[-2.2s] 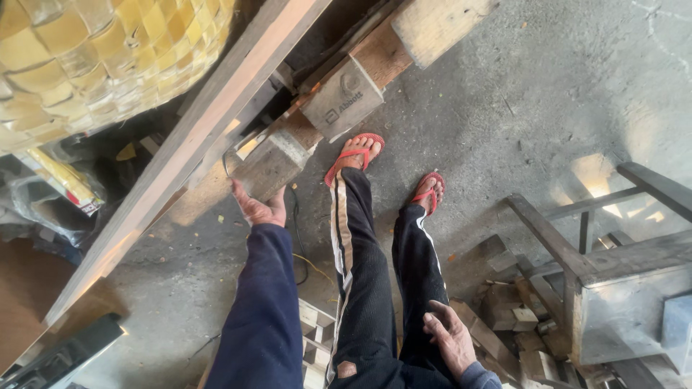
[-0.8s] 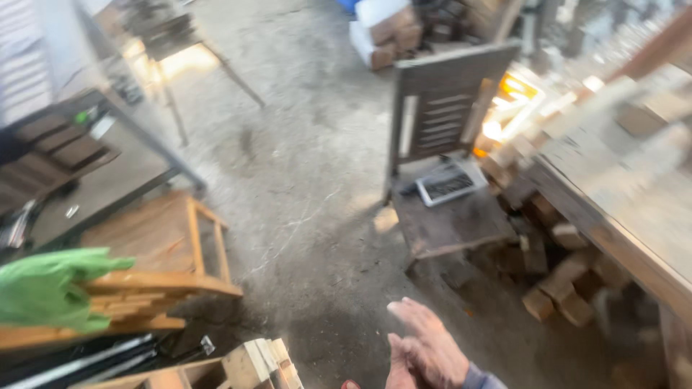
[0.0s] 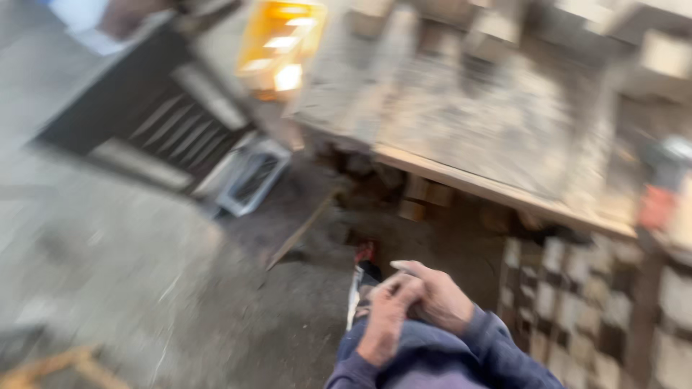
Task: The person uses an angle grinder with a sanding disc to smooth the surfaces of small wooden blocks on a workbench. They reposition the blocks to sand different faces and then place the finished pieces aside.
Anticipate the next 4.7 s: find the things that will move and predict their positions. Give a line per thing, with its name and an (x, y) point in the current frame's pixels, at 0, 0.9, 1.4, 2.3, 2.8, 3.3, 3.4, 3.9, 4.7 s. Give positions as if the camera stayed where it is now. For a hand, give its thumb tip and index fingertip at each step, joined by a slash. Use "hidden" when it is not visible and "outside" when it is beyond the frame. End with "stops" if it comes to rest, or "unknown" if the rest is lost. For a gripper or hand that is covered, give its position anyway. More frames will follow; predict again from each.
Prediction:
wooden slat with three blocks, square stamp: hidden hidden hidden outside outside outside outside outside (571, 20)
left hand: (414, 281)/(417, 288) (494, 139)/(487, 134) (500, 104)/(489, 86) (486, 123)/(476, 108) (481, 130)/(469, 115) (595, 6)/(553, 1) outside outside (589, 13)/outside
right hand: (406, 282)/(394, 263) (525, 123)/(532, 105) unknown

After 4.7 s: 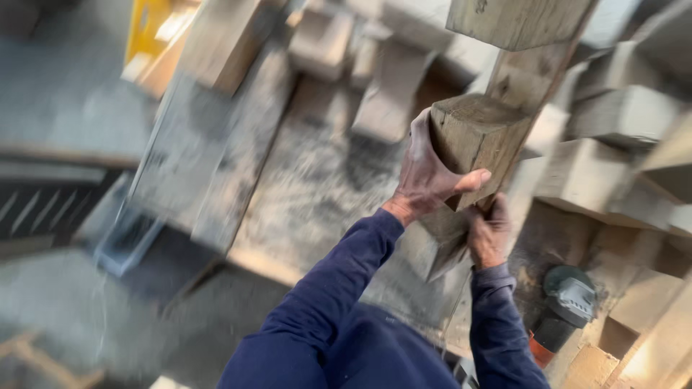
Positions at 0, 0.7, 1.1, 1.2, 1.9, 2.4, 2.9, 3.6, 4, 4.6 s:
wooden slat with three blocks, square stamp: (481, 146) (360, 212) (370, 213) (364, 212) (379, 221) (382, 227) (373, 224) (372, 221) stops
left hand: (481, 176)/(431, 112) (279, 234)/(251, 218) (244, 202)/(231, 197) (238, 202)/(234, 197) (309, 253)/(277, 210) (297, 260)/(284, 204) (308, 255)/(288, 206) (375, 253)/(376, 198) (371, 253)/(375, 194) (372, 253)/(355, 210)
right hand: (470, 208)/(473, 201) (423, 197)/(407, 179) (419, 199)/(405, 180) (424, 201)/(411, 184) (435, 199)/(421, 191) (438, 204)/(423, 189) (423, 205)/(417, 190) (425, 207)/(432, 191) (426, 197)/(428, 188) (426, 206)/(429, 192)

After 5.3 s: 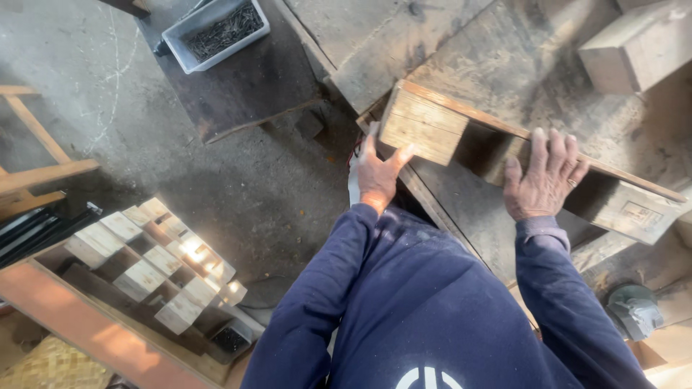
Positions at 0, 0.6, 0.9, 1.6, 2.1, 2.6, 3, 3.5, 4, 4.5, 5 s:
wooden slat with three blocks, square stamp: (521, 162) (526, 163) (526, 165) (541, 166) stops
orange and black angle grinder: (627, 322) (627, 322) (627, 322) (627, 322) (593, 319) (633, 323) (653, 240) (568, 157) (471, 166) (433, 159) (456, 163)
left hand: (412, 148)/(378, 126) (394, 63)/(397, 54) (438, 98)/(435, 97) (471, 129)/(494, 111) (524, 280)/(531, 271) (543, 282)/(551, 264) (543, 303)/(600, 300) (483, 242)/(529, 219) (490, 206)/(475, 184) (456, 163)/(454, 164) (480, 174)/(473, 170)
right hand: (508, 160)/(538, 131) (512, 154)/(541, 133) (511, 153)/(539, 136) (517, 191)/(547, 176) (551, 318)/(573, 333) (587, 323)/(594, 315) (583, 259)/(577, 246) (509, 186)/(518, 173) (441, 228)/(465, 200) (420, 225)/(448, 183) (439, 231)/(457, 199)

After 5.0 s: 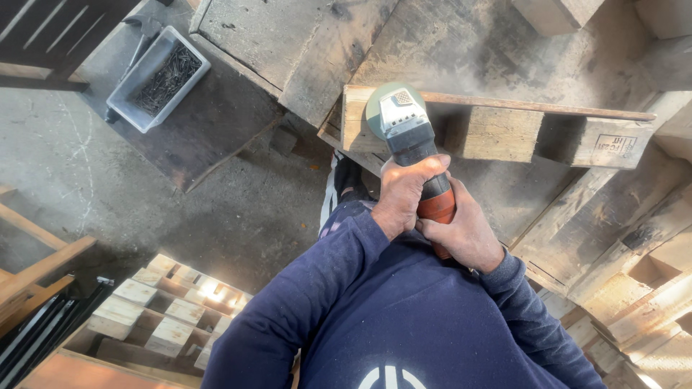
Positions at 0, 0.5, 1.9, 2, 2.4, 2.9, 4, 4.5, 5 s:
orange and black angle grinder: (416, 157) (429, 157) (448, 160) (450, 160) (455, 159) (462, 159) (465, 161) (411, 160) (392, 162)
left hand: (442, 160)/(436, 156) (454, 162)/(449, 163) (469, 162)/(461, 159) (470, 162)/(463, 160) (477, 164)/(469, 162) (486, 165)/(476, 161) (486, 167)/(477, 163) (438, 163)/(433, 160) (423, 167)/(421, 168)
right hand: (420, 226)/(431, 187) (427, 227)/(439, 188) (439, 224)/(452, 189) (439, 225)/(453, 189) (448, 232)/(467, 184) (452, 232)/(474, 186) (454, 233)/(475, 185) (423, 235)/(441, 178) (414, 239)/(432, 179)

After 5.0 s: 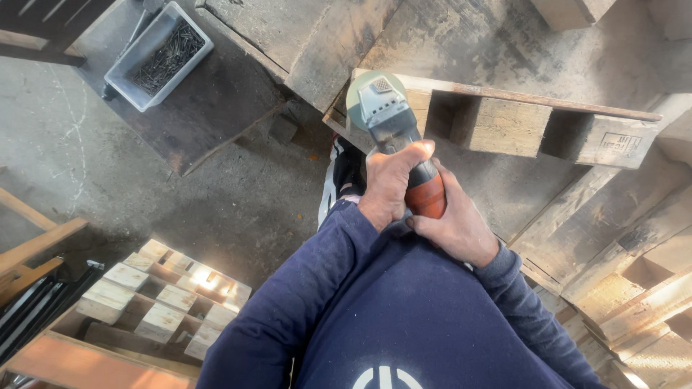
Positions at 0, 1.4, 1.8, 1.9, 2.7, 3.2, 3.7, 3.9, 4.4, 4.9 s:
orange and black angle grinder: (400, 144) (407, 175) (433, 185) (449, 184) (413, 192) (450, 192) (439, 182) (404, 181) (431, 166) (434, 152)
left hand: (429, 153)/(426, 155) (435, 178)/(424, 173) (459, 187)/(448, 182) (479, 188)/(466, 184) (440, 191)/(431, 187) (479, 198)/(467, 193) (471, 190)/(459, 183) (433, 183)/(426, 178) (460, 171)/(454, 168) (464, 162)/(459, 160)
right hand: (416, 226)/(436, 167) (434, 251)/(436, 190) (455, 254)/(459, 196) (468, 255)/(473, 202) (444, 257)/(443, 197) (471, 259)/(474, 204) (462, 256)/(468, 193) (440, 251)/(440, 185) (454, 239)/(463, 179) (445, 233)/(459, 176)

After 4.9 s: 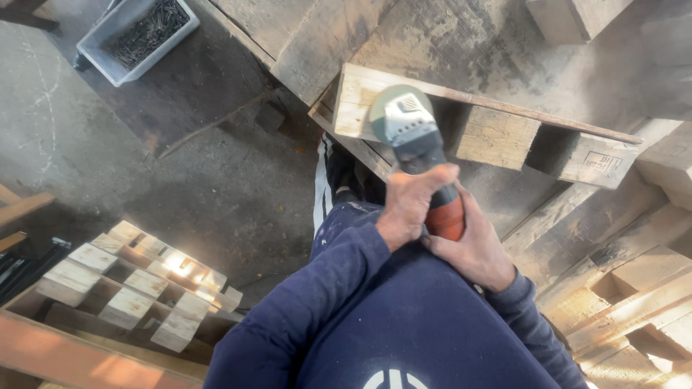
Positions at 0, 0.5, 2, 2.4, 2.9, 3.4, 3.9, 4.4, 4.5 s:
orange and black angle grinder: (422, 158) (416, 158) (379, 146) (351, 176) (401, 170) (388, 174) (384, 166) (379, 153) (383, 150)
left hand: (451, 172)/(446, 169) (443, 166)/(438, 163) (409, 152)/(405, 158) (385, 173)/(370, 164) (430, 178)/(417, 169) (417, 175)/(406, 167) (411, 167)/(402, 162) (404, 162)/(401, 162) (407, 158)/(405, 161)
right hand: (425, 241)/(445, 184) (421, 236)/(441, 180) (392, 231)/(400, 177) (381, 253)/(377, 195) (409, 252)/(423, 190) (402, 249)/(413, 189) (398, 244)/(408, 184) (395, 240)/(404, 178) (397, 236)/(408, 175)

